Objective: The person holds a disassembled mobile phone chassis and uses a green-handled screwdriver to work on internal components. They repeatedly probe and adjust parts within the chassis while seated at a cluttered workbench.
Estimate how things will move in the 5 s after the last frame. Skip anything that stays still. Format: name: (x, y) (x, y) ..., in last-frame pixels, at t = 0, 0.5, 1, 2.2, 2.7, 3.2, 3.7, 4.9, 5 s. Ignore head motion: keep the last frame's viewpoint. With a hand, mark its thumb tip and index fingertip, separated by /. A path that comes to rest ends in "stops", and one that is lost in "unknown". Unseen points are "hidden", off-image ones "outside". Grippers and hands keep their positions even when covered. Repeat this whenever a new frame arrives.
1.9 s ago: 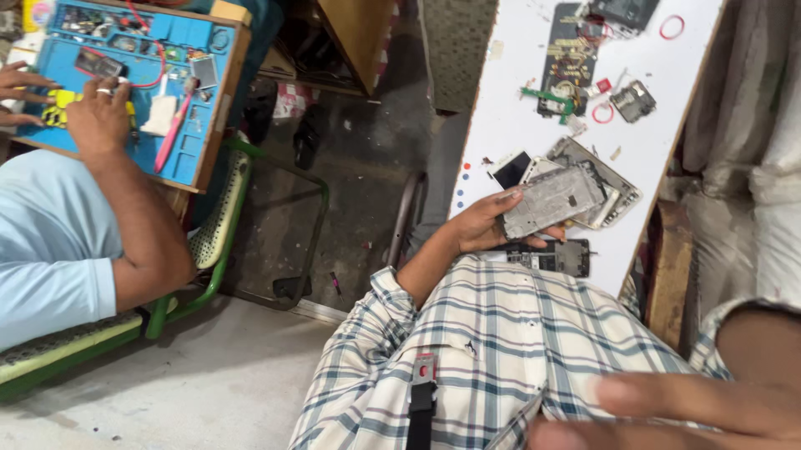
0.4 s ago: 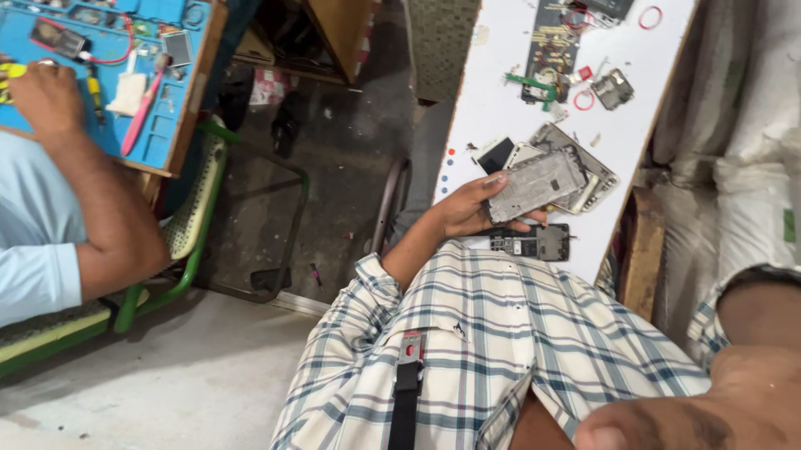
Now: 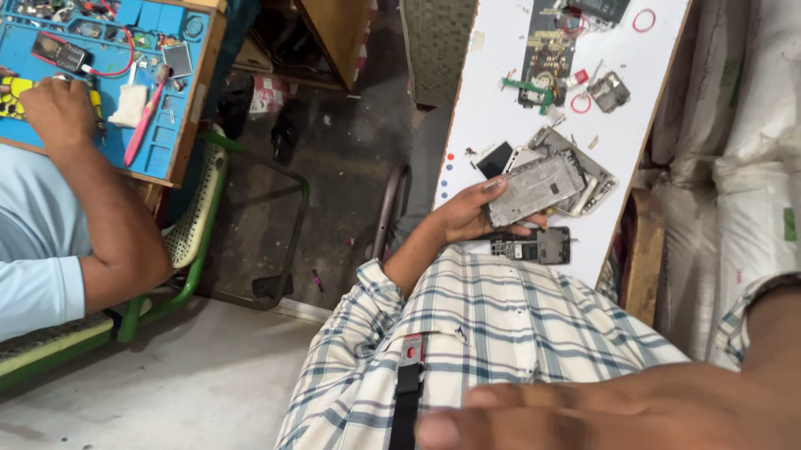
gray metal phone chassis: (533, 189) (532, 180) (532, 183) (520, 192) (525, 185) (540, 167) (539, 176) (529, 175) (529, 175)
green-handled screwdriver: hidden (682, 212) (590, 203) (545, 220) (545, 212) (565, 198) (569, 201) (559, 201) (562, 198)
left hand: (503, 178)/(538, 179) (502, 167)/(541, 172) (503, 162)/(543, 176) (503, 169)/(531, 178) (494, 171)/(528, 163) (503, 160)/(535, 148) (508, 167)/(535, 152) (498, 167)/(524, 153) (498, 167)/(523, 153)
right hand: outside/(602, 419) (666, 198)/(639, 174) (593, 188)/(558, 172) (534, 205)/(533, 192) (530, 202)/(536, 192) (551, 186)/(555, 177) (548, 191)/(554, 182) (543, 189)/(546, 180) (544, 189)/(547, 179)

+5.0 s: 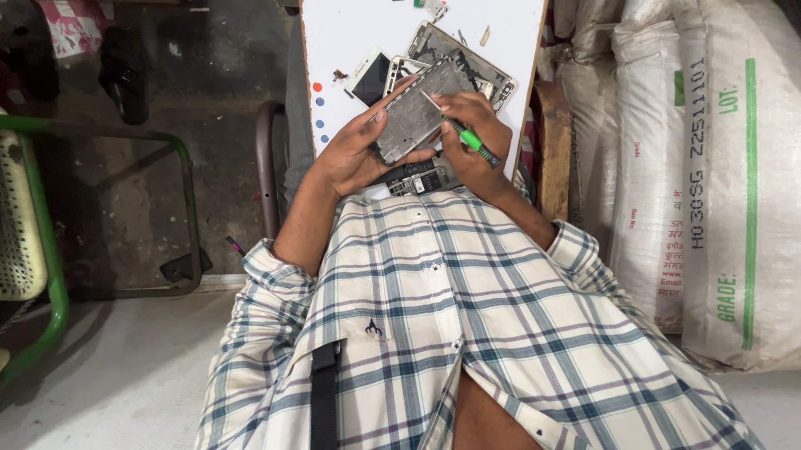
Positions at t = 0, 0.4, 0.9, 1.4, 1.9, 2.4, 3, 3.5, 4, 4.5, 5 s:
gray metal phone chassis: (422, 110) (423, 112) (425, 112) (423, 121) (429, 127) (433, 129) (432, 129) (432, 131) (439, 131) (439, 135) (436, 138)
green-handled screwdriver: (464, 134) (453, 144) (458, 145) (526, 43) (485, 41) (477, 46) (477, 68) stops
left hand: (378, 109)/(413, 80) (379, 110)/(415, 81) (380, 110)/(416, 81) (372, 104)/(415, 88) (381, 115)/(424, 98) (386, 114)/(425, 100) (387, 116)/(426, 103) (385, 117)/(424, 104) (395, 112)/(433, 104) (397, 117)/(438, 108) (395, 118)/(434, 112)
right hand: (442, 126)/(442, 113) (439, 131)/(438, 119) (442, 130)/(441, 119) (506, 46)/(509, 17) (481, 51)/(483, 31) (489, 43)/(487, 29) (507, 48)/(472, 43) (514, 50)/(498, 37) (491, 49)/(504, 46) (497, 52)/(506, 43) (494, 55)/(502, 49)

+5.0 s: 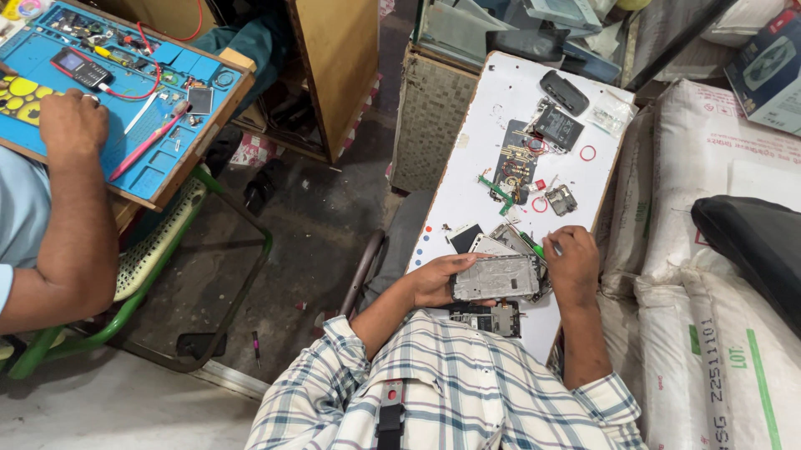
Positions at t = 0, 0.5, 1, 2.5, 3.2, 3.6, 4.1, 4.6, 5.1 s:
right hand: (546, 240)/(552, 238) (570, 234)/(572, 230) (523, 272)/(525, 266) (499, 280)/(496, 268) (506, 278)/(503, 266) (505, 278)/(502, 267) (503, 277)/(499, 268) (514, 275)/(513, 262) (516, 272)/(511, 266)

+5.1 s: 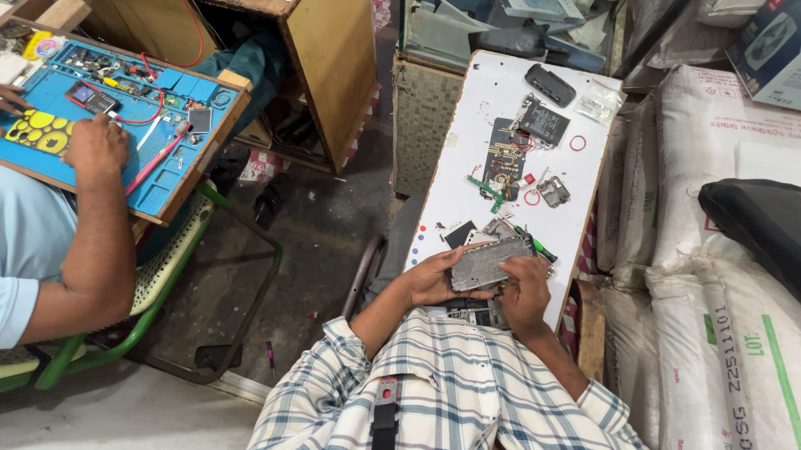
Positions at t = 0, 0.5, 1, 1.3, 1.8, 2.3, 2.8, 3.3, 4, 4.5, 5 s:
right hand: (510, 270)/(504, 264) (500, 262)/(498, 257) (497, 263)/(496, 255) (495, 265)/(491, 255) (494, 264)/(493, 257) (496, 264)/(492, 257) (495, 265)/(492, 258) (492, 268)/(486, 263) (497, 268)/(490, 260) (496, 266)/(493, 259) (498, 264)/(496, 256)

